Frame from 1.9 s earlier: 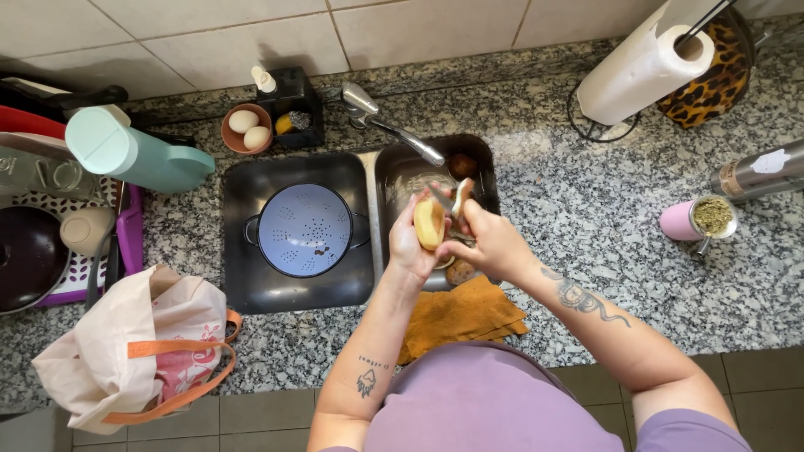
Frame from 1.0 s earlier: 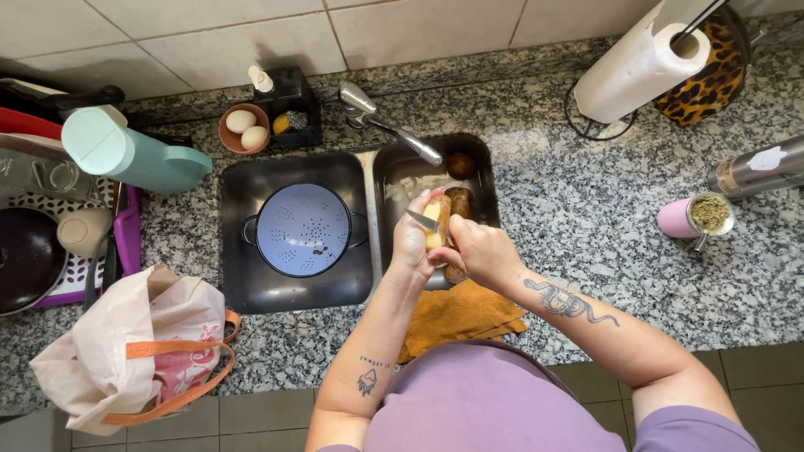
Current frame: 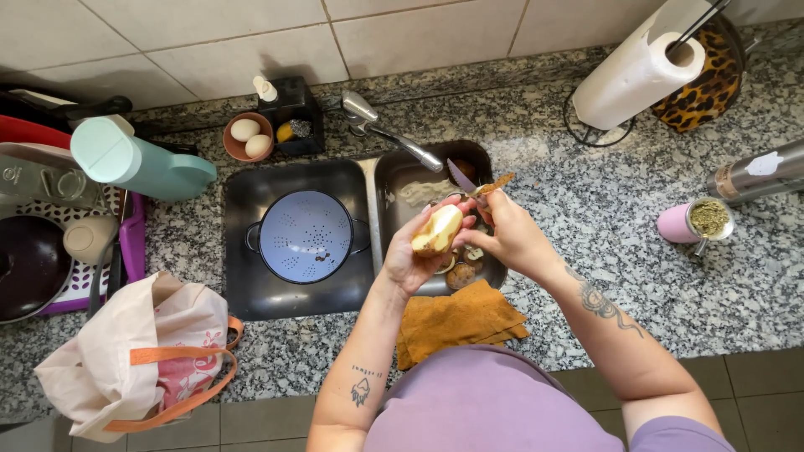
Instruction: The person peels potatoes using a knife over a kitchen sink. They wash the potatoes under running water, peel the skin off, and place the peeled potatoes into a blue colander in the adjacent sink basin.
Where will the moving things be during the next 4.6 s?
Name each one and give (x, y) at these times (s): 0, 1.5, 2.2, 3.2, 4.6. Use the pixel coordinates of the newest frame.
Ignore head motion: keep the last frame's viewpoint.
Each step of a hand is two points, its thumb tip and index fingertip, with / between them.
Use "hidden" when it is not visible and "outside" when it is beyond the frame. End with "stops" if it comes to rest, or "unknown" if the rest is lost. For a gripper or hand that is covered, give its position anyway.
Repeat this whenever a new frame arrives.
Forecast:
small kitchen knife: (470, 188) (436, 221) (425, 232) (435, 222) (433, 221)
smaller yellow potato: (437, 231) (423, 216) (423, 210) (438, 229) (437, 233)
left hand: (431, 212)/(456, 198) (400, 203)/(407, 183) (396, 208)/(401, 187) (423, 200)/(437, 198) (434, 211)/(439, 205)
right hand: (455, 239)/(485, 217) (436, 244)/(451, 237) (432, 249)/(455, 241) (428, 264)/(461, 238) (429, 264)/(465, 237)

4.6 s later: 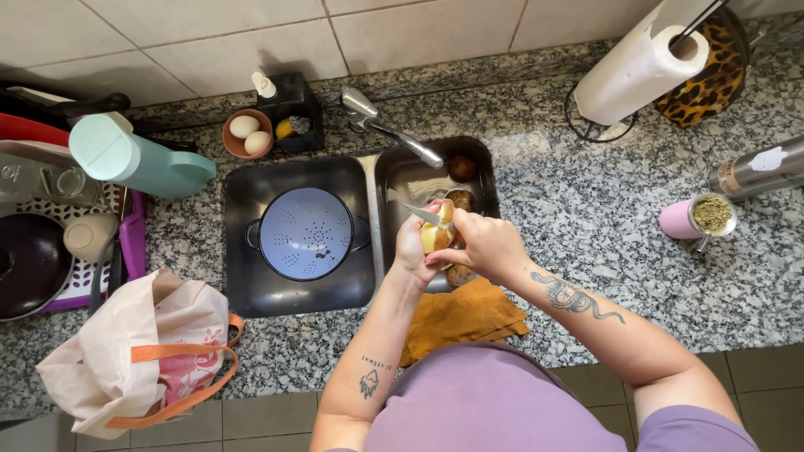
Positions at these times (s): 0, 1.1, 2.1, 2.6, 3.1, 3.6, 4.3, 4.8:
small kitchen knife: (433, 218) hidden hidden (480, 167) (475, 181) (470, 194) (479, 198) (488, 198)
smaller yellow potato: (437, 230) (437, 193) (434, 175) (449, 191) (430, 196) (452, 189) (370, 217) (317, 234)
larger oval potato: hidden hidden (412, 244) (412, 244) (412, 244) (412, 244) (412, 244) (423, 221)
left hand: (434, 207)/(439, 202) (416, 169)/(406, 163) (373, 123)/(350, 91) (428, 156)/(439, 163) (422, 179)/(432, 185) (466, 189)/(456, 174) (331, 215)/(316, 196) (439, 230)/(418, 208)
right hand: (429, 261)/(465, 234) (437, 193)/(438, 196) (429, 184)/(442, 163) (469, 180)/(471, 177) (447, 189)/(437, 177) (481, 212)/(479, 201) (486, 216)/(482, 202) (499, 221)/(497, 210)

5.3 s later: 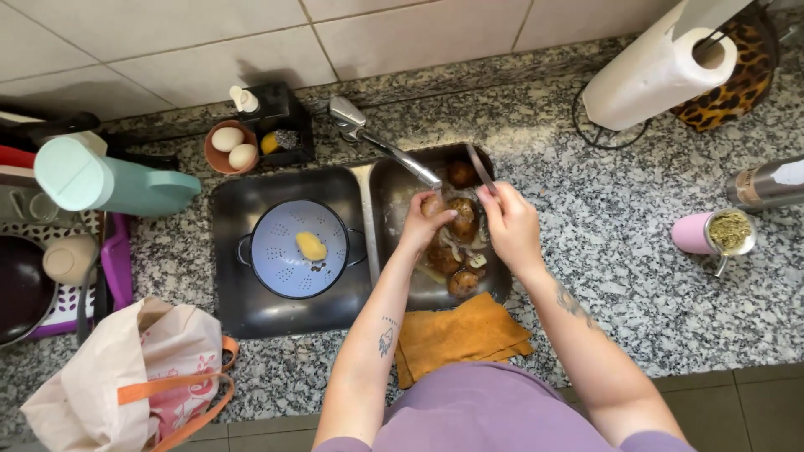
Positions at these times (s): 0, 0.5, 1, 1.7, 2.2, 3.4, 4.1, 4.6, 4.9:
small kitchen knife: (484, 176) (470, 195) (456, 215) (466, 244) (457, 241) (438, 246) (459, 218) (458, 219) (452, 219)
larger oval potato: (433, 207) (415, 226) (436, 249) (455, 272) (454, 259) (445, 244) (452, 231) (450, 230) (445, 243)
left hand: (457, 213)/(432, 194) (437, 229)/(414, 211) (441, 260)/(440, 218) (458, 288)/(464, 250) (467, 264)/(460, 227) (424, 222)/(440, 216) (441, 243)/(434, 209) (452, 240)/(430, 212) (453, 248)/(438, 223)
right hand: (480, 192)/(479, 193) (350, 144)/(353, 149) (467, 230)/(470, 245) (449, 297)/(485, 271) (462, 270)/(489, 255) (441, 289)/(472, 261) (449, 266)/(482, 246) (462, 247)/(488, 234) (450, 271)/(485, 230)

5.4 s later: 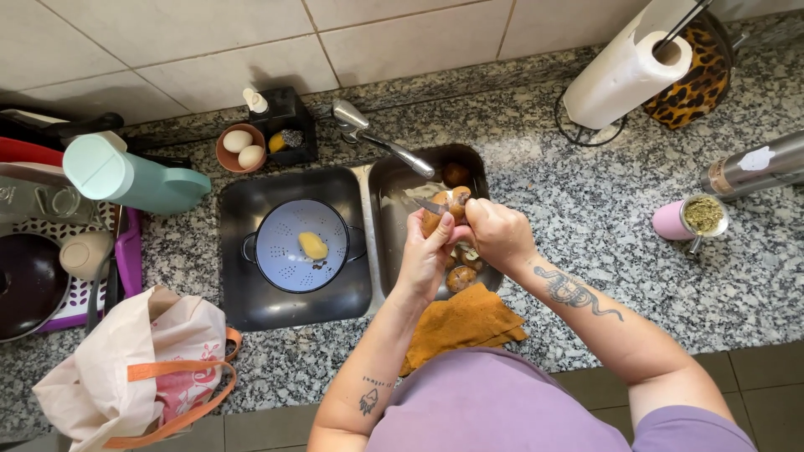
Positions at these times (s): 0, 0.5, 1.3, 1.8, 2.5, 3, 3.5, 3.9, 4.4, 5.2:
small kitchen knife: (436, 210) (447, 201) (439, 215) (459, 187) (452, 198) (440, 209) (431, 220) (422, 236) (443, 210) (427, 221)
larger oval potato: (442, 215) (445, 220) (442, 225) (443, 212) (442, 215) (439, 237) (438, 235) (428, 222) (427, 231) (432, 232)
left hand: (446, 218)/(436, 209) (443, 244)/(439, 189) (421, 204)/(440, 191) (426, 208)/(420, 196) (462, 229)/(429, 199) (429, 214)/(439, 206) (430, 201)/(445, 203) (405, 202)/(423, 199) (407, 201)/(425, 201) (421, 207)/(433, 201)
right hand: (448, 235)/(475, 221) (438, 256)/(475, 224) (428, 255)/(463, 234) (462, 207)/(466, 205) (457, 218)/(475, 209) (431, 278)/(465, 233) (428, 270)/(462, 239) (434, 249)/(459, 243) (426, 247)/(454, 236) (430, 261)/(461, 238)

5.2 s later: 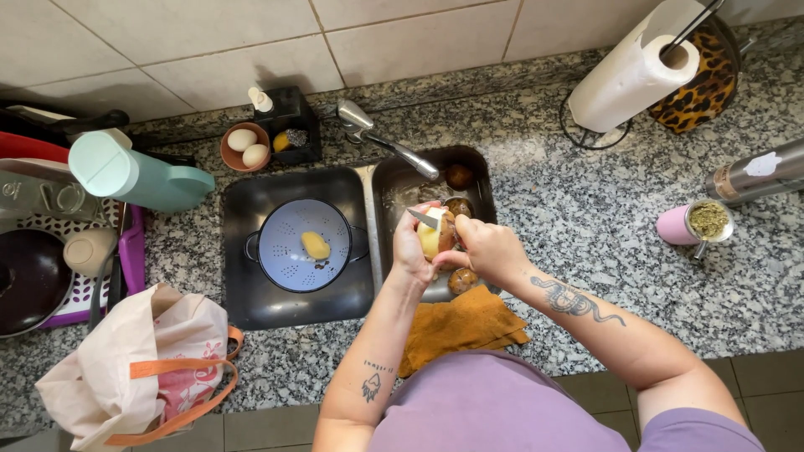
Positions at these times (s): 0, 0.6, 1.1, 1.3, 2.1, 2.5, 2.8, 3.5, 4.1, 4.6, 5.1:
small kitchen knife: (431, 222) (451, 205) (435, 209) (432, 215) (463, 198) (450, 197) (452, 194) (433, 215) (437, 208) (450, 203) (446, 204)
larger oval potato: (436, 234) (432, 230) (438, 231) (434, 228) (445, 212) (443, 212) (444, 220) (438, 225) (424, 221) (440, 237) (441, 237)
left hand: (425, 208)/(437, 203) (418, 206)/(432, 198) (432, 205)/(444, 205) (425, 204)/(435, 200) (435, 216)/(433, 199) (440, 209)/(434, 207) (400, 198)/(433, 206) (424, 204)/(440, 200) (404, 208)/(419, 199) (433, 215)/(444, 204) (433, 219)/(444, 207)
right hand: (434, 263)/(465, 240) (433, 258)/(465, 230) (429, 261)/(466, 233) (431, 257)/(463, 237) (450, 229)/(478, 218) (455, 221)/(478, 213) (458, 210)/(463, 213) (432, 257)/(465, 237) (440, 223)/(451, 241) (432, 271)/(465, 227) (432, 271)/(468, 233)

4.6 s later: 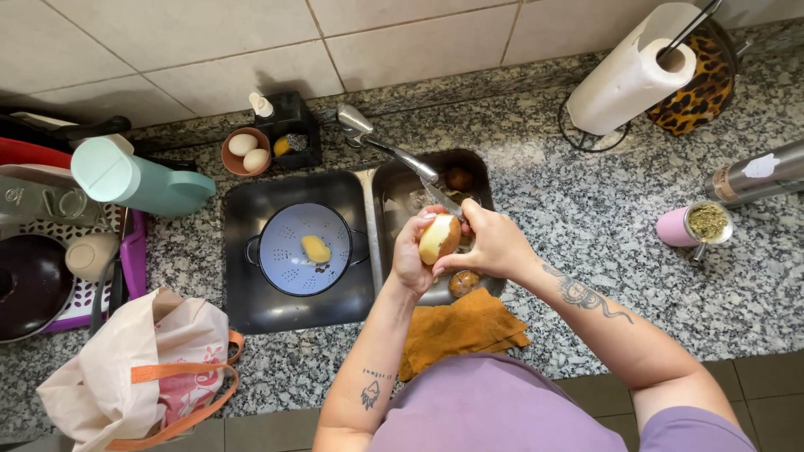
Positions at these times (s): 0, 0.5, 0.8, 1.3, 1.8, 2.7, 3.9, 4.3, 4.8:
small kitchen knife: (450, 205) (446, 206) (438, 211) (425, 230) (442, 211) (433, 231) (429, 224) (423, 227) (449, 199)
larger oval potato: (440, 239) (441, 239) (439, 235) (432, 226) (433, 229) (431, 223) (430, 225) (428, 227) (424, 228)
left hand: (432, 217)/(444, 206) (433, 221)/(444, 209) (429, 216)/(441, 203) (416, 210)/(430, 199) (421, 209)/(436, 199) (412, 205)/(427, 200) (416, 207)/(425, 201) (409, 213)/(418, 207) (412, 208)/(424, 200)
right hand: (432, 273)/(465, 229) (432, 273)/(468, 235) (434, 263)/(467, 236) (434, 250)/(461, 238) (422, 268)/(459, 230) (431, 246)/(458, 245) (434, 252)/(460, 232) (430, 252)/(456, 237) (442, 223)/(447, 230)

